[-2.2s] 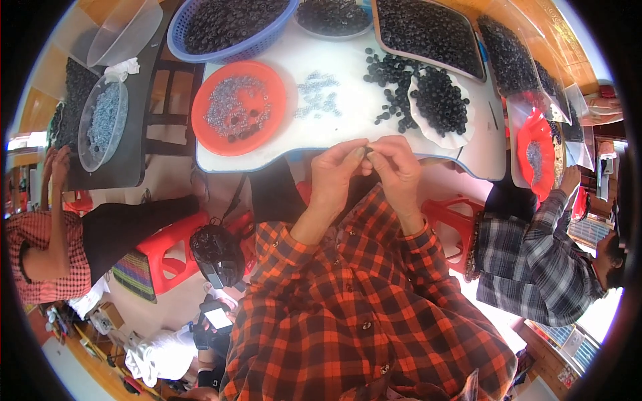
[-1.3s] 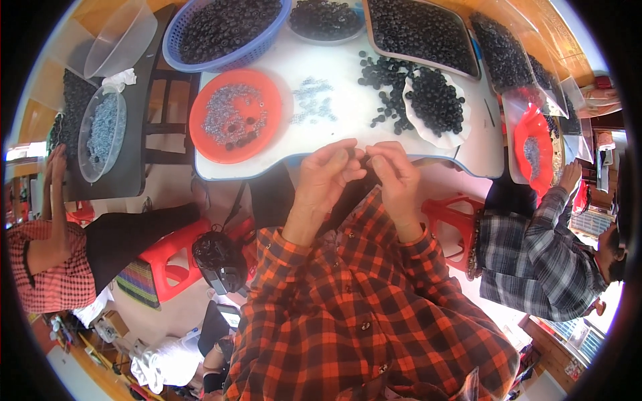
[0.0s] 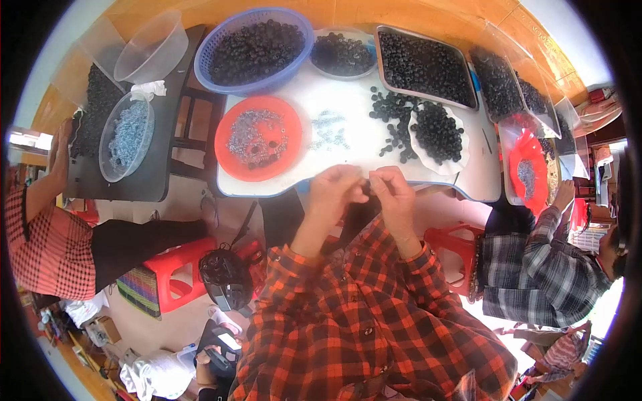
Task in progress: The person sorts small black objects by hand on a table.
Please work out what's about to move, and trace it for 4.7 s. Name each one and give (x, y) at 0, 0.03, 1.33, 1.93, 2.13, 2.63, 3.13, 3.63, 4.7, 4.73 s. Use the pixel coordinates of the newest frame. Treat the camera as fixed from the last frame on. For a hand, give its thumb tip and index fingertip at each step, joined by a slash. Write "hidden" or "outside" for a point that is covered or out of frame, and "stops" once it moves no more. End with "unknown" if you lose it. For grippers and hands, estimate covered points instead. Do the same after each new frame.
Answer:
small black round cap: hidden hidden hidden (376, 151) (368, 158) (359, 167) (365, 176) (365, 177) (333, 168) (333, 167)
left hand: (355, 169)/(359, 169) (351, 165)/(354, 164) (389, 156)/(386, 145) (373, 153)/(377, 144) (361, 157)/(368, 147) (352, 167)/(359, 163) (357, 172)/(364, 169) (357, 174)/(363, 172) (324, 168)/(330, 166) (326, 169)/(331, 165)
right hand: (374, 180)/(372, 177) (374, 180)/(372, 177) (390, 179)/(392, 177) (386, 177)/(387, 174) (384, 177)/(385, 173) (379, 180)/(379, 174) (373, 180)/(373, 173) (370, 183)/(370, 180) (341, 155)/(343, 151) (343, 156)/(345, 153)

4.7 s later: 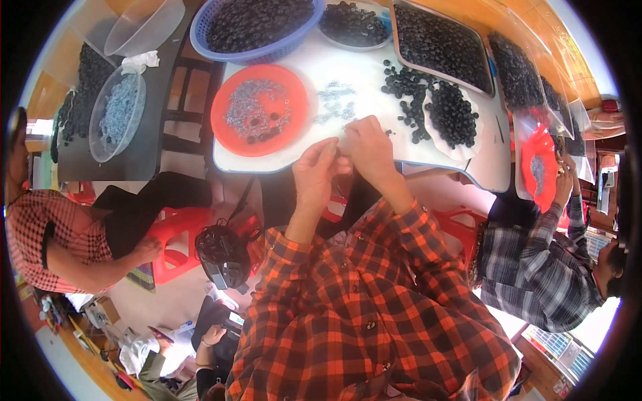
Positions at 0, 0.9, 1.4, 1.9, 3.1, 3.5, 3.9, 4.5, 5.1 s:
small black round cap: (338, 143) (354, 148) (355, 150) (354, 151) (352, 150) (352, 151) (356, 153) (365, 154) (369, 156)
left hand: (330, 145)/(336, 141) (349, 149)/(352, 146) (349, 146)/(355, 150) (347, 148)/(351, 152) (346, 151)/(352, 142) (346, 152)/(353, 143) (348, 151)/(358, 143) (354, 151)/(365, 145) (356, 154)/(366, 150)
right hand: (349, 132)/(351, 128) (359, 150)/(360, 152) (359, 153)/(363, 150) (359, 154)/(362, 157) (392, 135)/(393, 131) (403, 124)/(401, 117) (399, 129)/(401, 127) (384, 151)/(378, 145) (377, 158)/(375, 152)

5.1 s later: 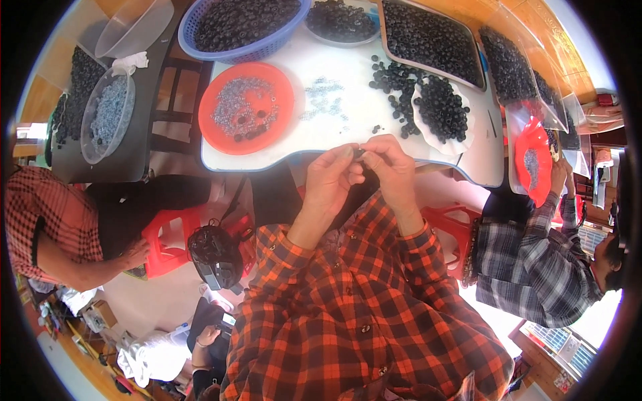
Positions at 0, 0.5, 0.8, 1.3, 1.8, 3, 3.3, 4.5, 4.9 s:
small black round cap: (358, 152) (360, 153) (359, 153) (346, 150) (345, 149) (352, 146) (349, 144) hidden hidden
left hand: (345, 150)/(356, 146) (348, 152)/(358, 145) (349, 152)/(356, 145) (339, 148)/(344, 143) (339, 149)/(344, 142) (345, 147)/(350, 137) (342, 147)/(347, 139) (337, 143)/(342, 143) (335, 146)/(340, 144)
right hand: (366, 155)/(365, 148) (368, 155)/(366, 149) (366, 156)/(365, 149) (367, 123)/(364, 120) (352, 92)/(352, 90) (355, 142)/(353, 146) (354, 142)/(350, 147) (361, 146)/(363, 143) (359, 146)/(361, 143)

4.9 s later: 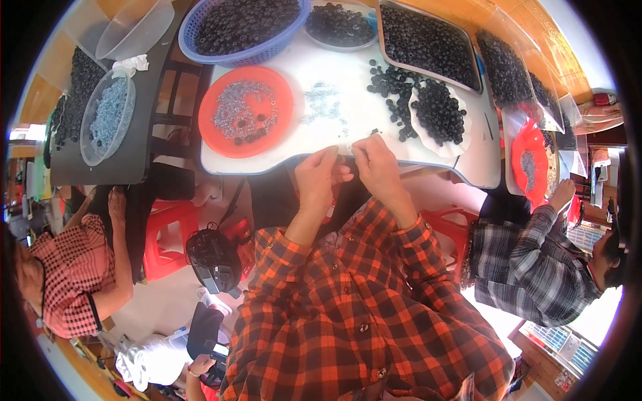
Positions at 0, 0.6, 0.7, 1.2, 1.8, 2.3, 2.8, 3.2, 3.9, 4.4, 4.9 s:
small black round cap: hidden (344, 152) (347, 154) (351, 157) (353, 157) (360, 155) stops
left hand: (334, 149)/(339, 147) (335, 152)/(344, 143) (337, 153)/(345, 144) (342, 154)/(351, 149) (341, 154)/(352, 148) (344, 156)/(354, 149) (349, 158)/(357, 152) stops
right hand: (357, 150)/(359, 146) (365, 153)/(364, 151) (364, 154)/(362, 152) (362, 159)/(362, 156) (370, 155)/(363, 148) (371, 155)/(364, 147) (372, 157)/(366, 149) (368, 160)/(363, 151) stops

